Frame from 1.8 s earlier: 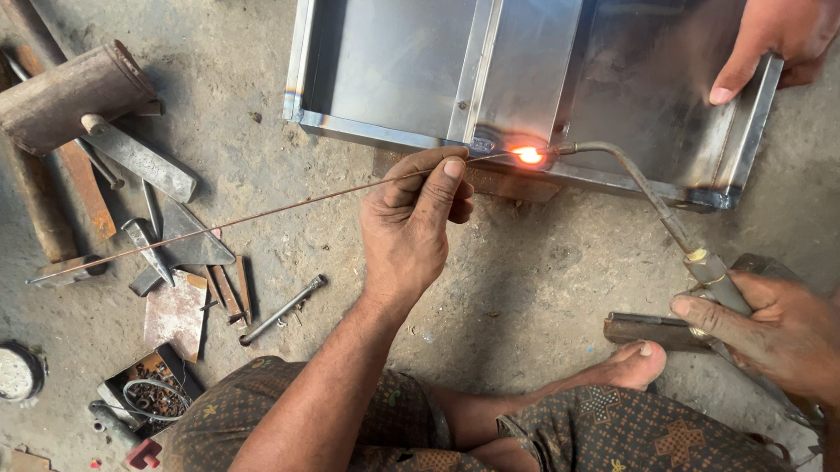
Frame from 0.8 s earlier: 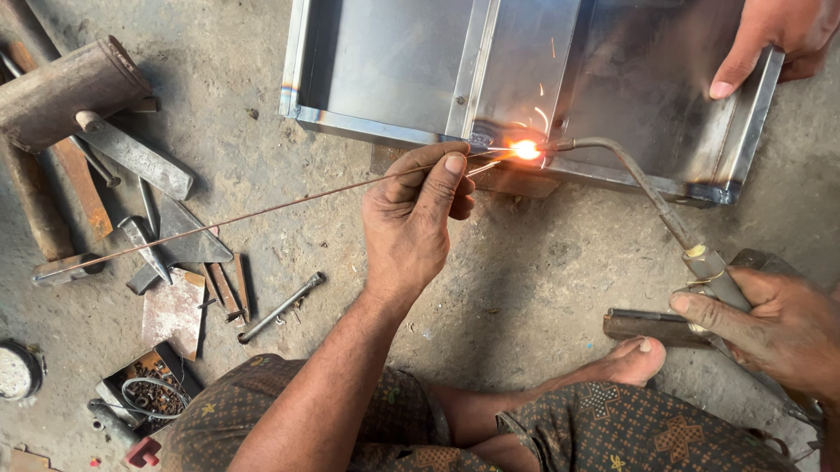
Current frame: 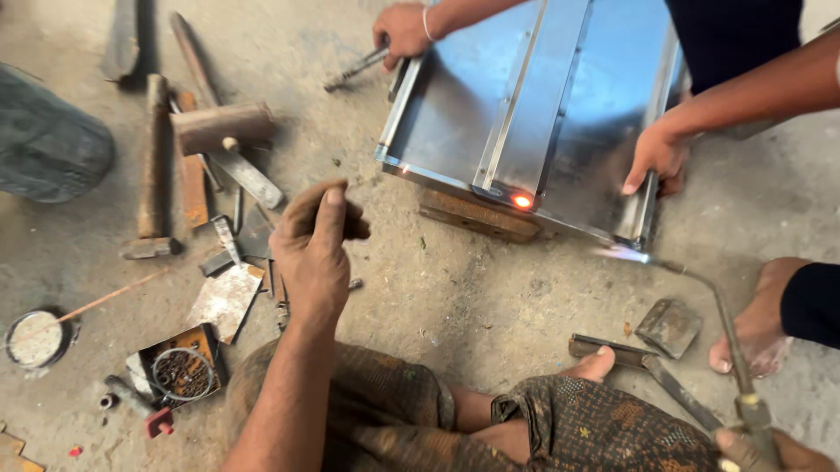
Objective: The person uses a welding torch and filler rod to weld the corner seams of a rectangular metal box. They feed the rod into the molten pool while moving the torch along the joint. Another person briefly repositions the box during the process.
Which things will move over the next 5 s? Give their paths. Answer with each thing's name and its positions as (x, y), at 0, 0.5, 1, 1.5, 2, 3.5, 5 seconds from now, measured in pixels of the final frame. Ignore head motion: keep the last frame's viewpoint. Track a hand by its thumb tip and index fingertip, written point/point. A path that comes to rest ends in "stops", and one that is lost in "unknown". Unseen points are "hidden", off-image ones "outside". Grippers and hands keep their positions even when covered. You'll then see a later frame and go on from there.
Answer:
gas welding torch: (748, 401) (713, 402) (713, 410) (675, 393) (673, 386) (641, 267) (494, 214)
thin copper-colored filler rod: (184, 266) (189, 299) (138, 347) (85, 393) (104, 370) (118, 279) (159, 203)
left hand: (334, 199)/(341, 188) (311, 250)/(322, 243) (277, 291)/(291, 279) (242, 310)/(253, 291) (244, 300)/(255, 285) (263, 213)/(270, 201) (309, 154)/(312, 151)
right hand: (710, 417)/(722, 425) (682, 425)/(681, 426) (681, 437)/(680, 431) (641, 416)/(646, 420) (645, 408)/(643, 410) (620, 301)/(646, 317) (490, 238)/(506, 255)

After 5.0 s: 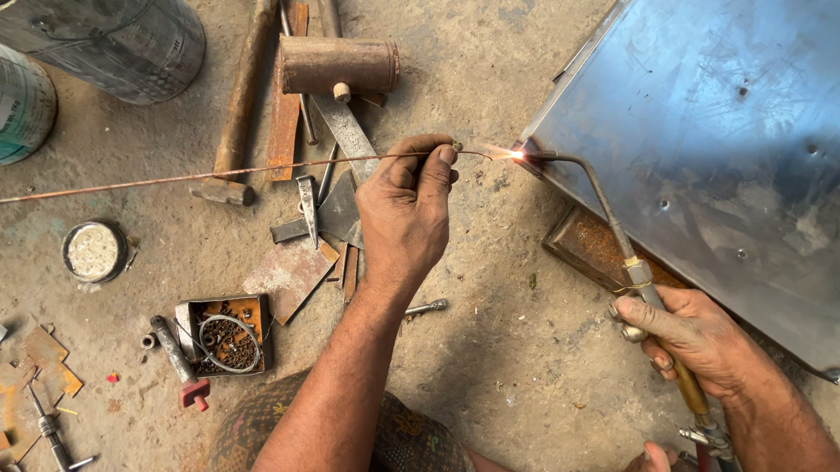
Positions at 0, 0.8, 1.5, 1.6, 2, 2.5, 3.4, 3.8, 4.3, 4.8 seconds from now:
thin copper-colored filler rod: (247, 170) (247, 176) (250, 176) (254, 178) (260, 183) (275, 217) (276, 217) (269, 220) stops
right hand: (623, 304)/(632, 326) (632, 300)/(639, 327) (625, 319)/(622, 302) stops

